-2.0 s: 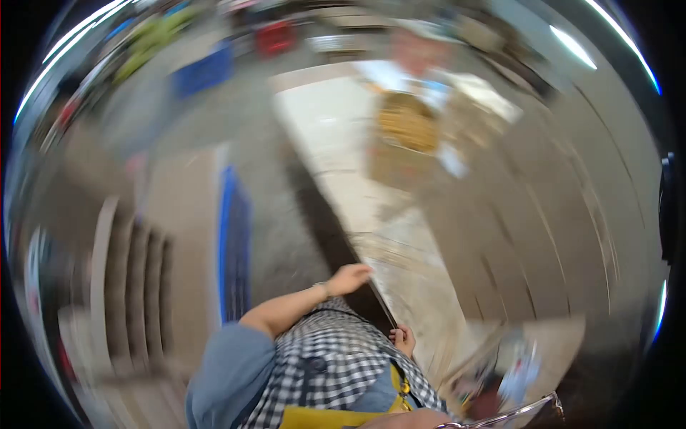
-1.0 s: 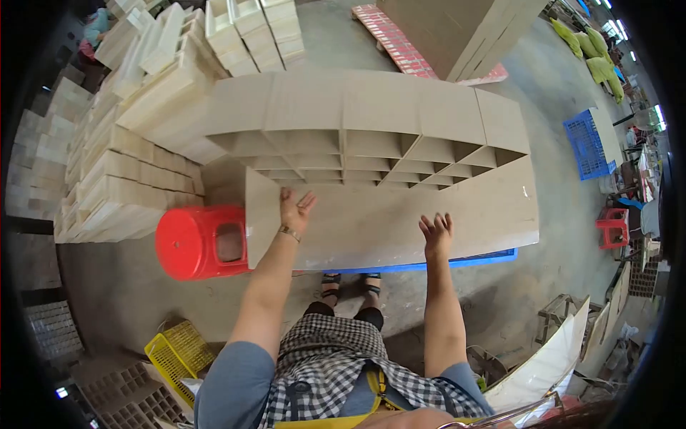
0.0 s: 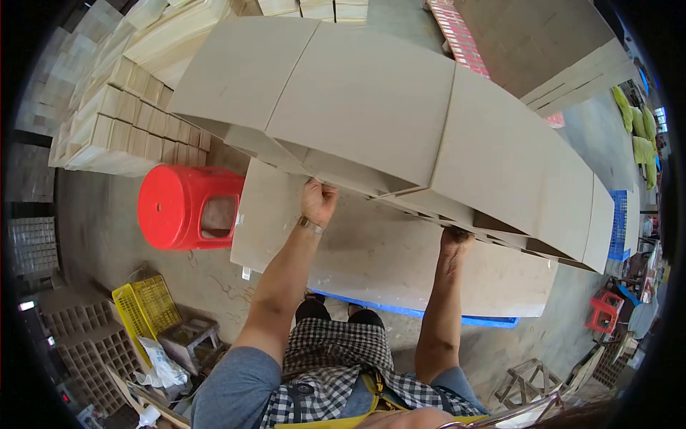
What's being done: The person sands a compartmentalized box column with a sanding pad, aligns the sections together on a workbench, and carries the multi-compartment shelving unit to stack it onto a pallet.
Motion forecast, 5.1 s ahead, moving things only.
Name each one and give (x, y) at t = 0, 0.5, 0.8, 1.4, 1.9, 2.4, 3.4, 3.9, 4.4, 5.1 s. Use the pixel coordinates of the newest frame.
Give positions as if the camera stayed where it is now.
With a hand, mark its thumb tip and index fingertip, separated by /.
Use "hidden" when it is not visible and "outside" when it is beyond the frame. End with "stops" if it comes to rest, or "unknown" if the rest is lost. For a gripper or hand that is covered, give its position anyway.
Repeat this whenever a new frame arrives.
multi-compartment wooden shelving unit: (391, 166) (388, 172) (376, 186) (173, 312) (108, 341) (99, 338) (237, 269) (249, 268) (230, 312) (243, 317)
left hand: (319, 172)/(318, 173) (312, 180)/(312, 182) (292, 200)/(290, 202) (155, 349)/(153, 350) (125, 356)/(122, 351) (126, 363)/(122, 357) (190, 287)/(187, 287) (207, 296)/(204, 288) (211, 335)/(209, 326) (221, 341)/(220, 333)
right hand: (475, 220)/(469, 210) (477, 224)/(470, 212) (479, 233)/(471, 221) (390, 293)/(368, 272) (215, 339)/(201, 324) (184, 336)/(176, 319) (434, 302)/(425, 287) (420, 264)/(411, 256) (376, 284)/(370, 280) (373, 287)/(368, 277)

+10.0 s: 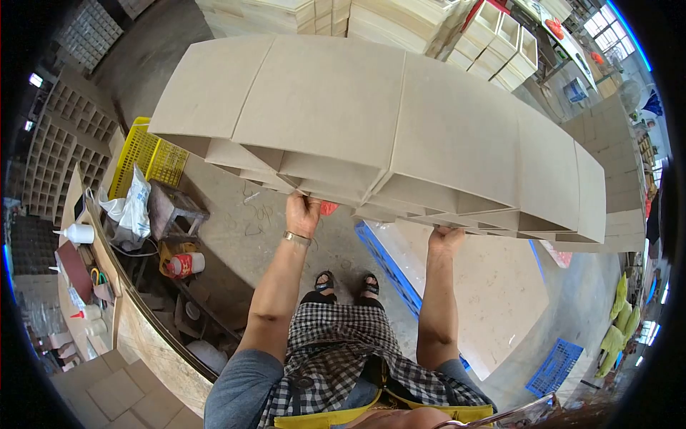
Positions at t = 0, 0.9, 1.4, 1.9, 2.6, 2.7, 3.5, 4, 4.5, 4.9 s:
multi-compartment wooden shelving unit: (383, 156) (380, 159) (377, 166) (375, 168) (374, 170) (373, 169) (348, 158) (311, 123) (169, 76) (131, 59)
left hand: (304, 182)/(305, 175) (303, 185)/(306, 178) (306, 191)/(310, 184) (309, 192)/(312, 186) (308, 199)/(312, 191) (309, 199)/(312, 190) (287, 205)/(295, 195) (233, 208)/(239, 194) (118, 169)/(123, 153) (98, 133)/(101, 121)
right hand: (459, 218)/(457, 208) (451, 219)/(450, 210) (440, 225)/(437, 217) (441, 223)/(437, 212) (438, 222)/(435, 216) (437, 223)/(434, 216) (439, 207)/(433, 199) (433, 171)/(423, 163) (300, 98)/(297, 95) (230, 44)/(230, 44)

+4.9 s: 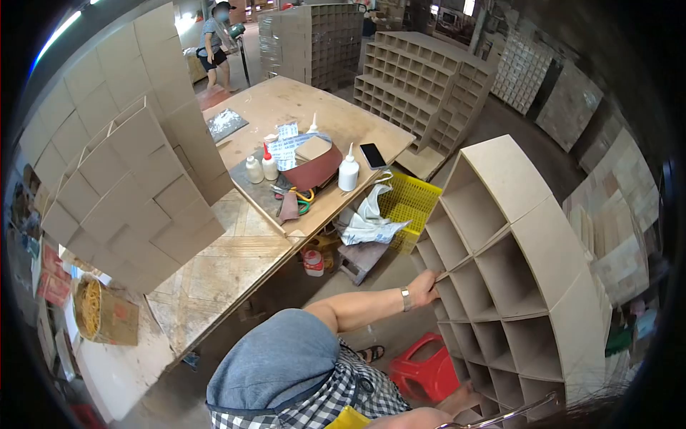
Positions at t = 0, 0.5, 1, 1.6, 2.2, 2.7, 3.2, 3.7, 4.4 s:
multi-compartment wooden shelving unit: (506, 295) (540, 237) (550, 190) (545, 148) (524, 112) (503, 93) (481, 75) (468, 70) (434, 55)
left hand: (444, 273)/(455, 272) (490, 220)/(497, 219) (507, 175)/(511, 175) (512, 148)/(514, 146) (500, 117)/(502, 115) (481, 97)/(483, 96) (466, 78)/(467, 76) (451, 76)/(452, 74) (412, 59)/(414, 58)
right hand: (489, 387)/(492, 379) (542, 318)/(542, 313) (558, 256)/(557, 254) (561, 194)/(560, 192) (546, 151)/(545, 151) (525, 123)/(525, 122) (505, 104)/(504, 102) (495, 95)/(494, 95) (462, 81)/(461, 81)

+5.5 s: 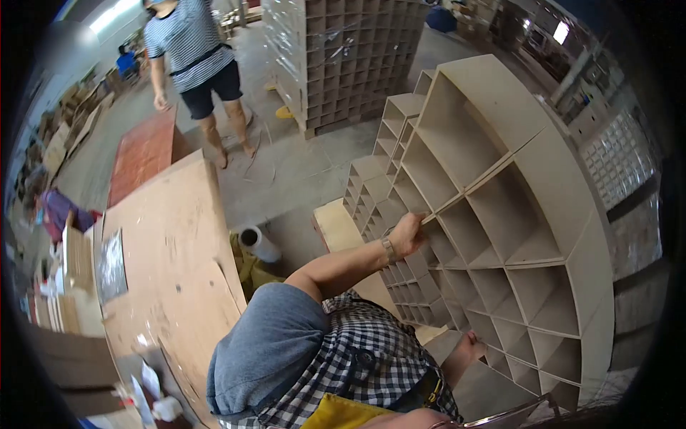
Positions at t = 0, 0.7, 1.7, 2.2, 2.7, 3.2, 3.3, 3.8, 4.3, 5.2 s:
multi-compartment wooden shelving unit: (498, 241) (440, 175) (432, 166) (427, 164) (429, 164) (435, 167) (438, 170) (433, 173) (435, 179) (444, 188)
left hand: (427, 218)/(438, 217) (377, 148)/(384, 146) (374, 145)/(381, 143) (374, 143)/(378, 140) (375, 142)/(381, 140) (375, 147)/(379, 146) (376, 152)/(382, 151) (379, 152)/(385, 151) (374, 150)/(380, 156) (389, 205)/(391, 205)
right hand: (484, 335)/(483, 331) (444, 267)/(445, 263) (437, 243)/(437, 240) (435, 242)/(435, 240) (437, 241)/(437, 237) (438, 244)/(435, 239) (438, 245)/(435, 241) (439, 237)/(434, 235) (439, 243)/(435, 239) (442, 244)/(438, 244)

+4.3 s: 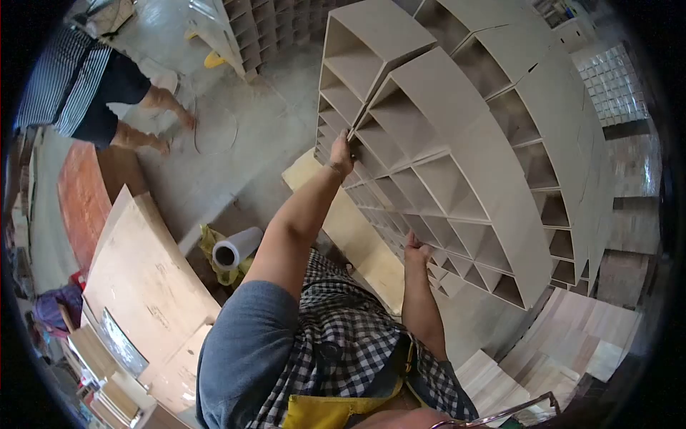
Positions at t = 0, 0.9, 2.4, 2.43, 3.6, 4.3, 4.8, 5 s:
multi-compartment wooden shelving unit: (429, 163) (437, 165) (421, 167) (421, 166) (482, 181) (510, 131) stops
left hand: (345, 129)/(354, 134) (371, 185)/(373, 186) (321, 98)/(321, 102) (321, 98)/(320, 101) (396, 96)/(400, 95) (447, 61)/(449, 53) (443, 68)/(447, 58) (441, 71)/(444, 61)
right hand: (433, 235)/(428, 228) (437, 239)/(431, 232) (434, 260)/(447, 259) (437, 263)/(449, 261) (494, 261)/(504, 257) (530, 218)/(534, 217) stops

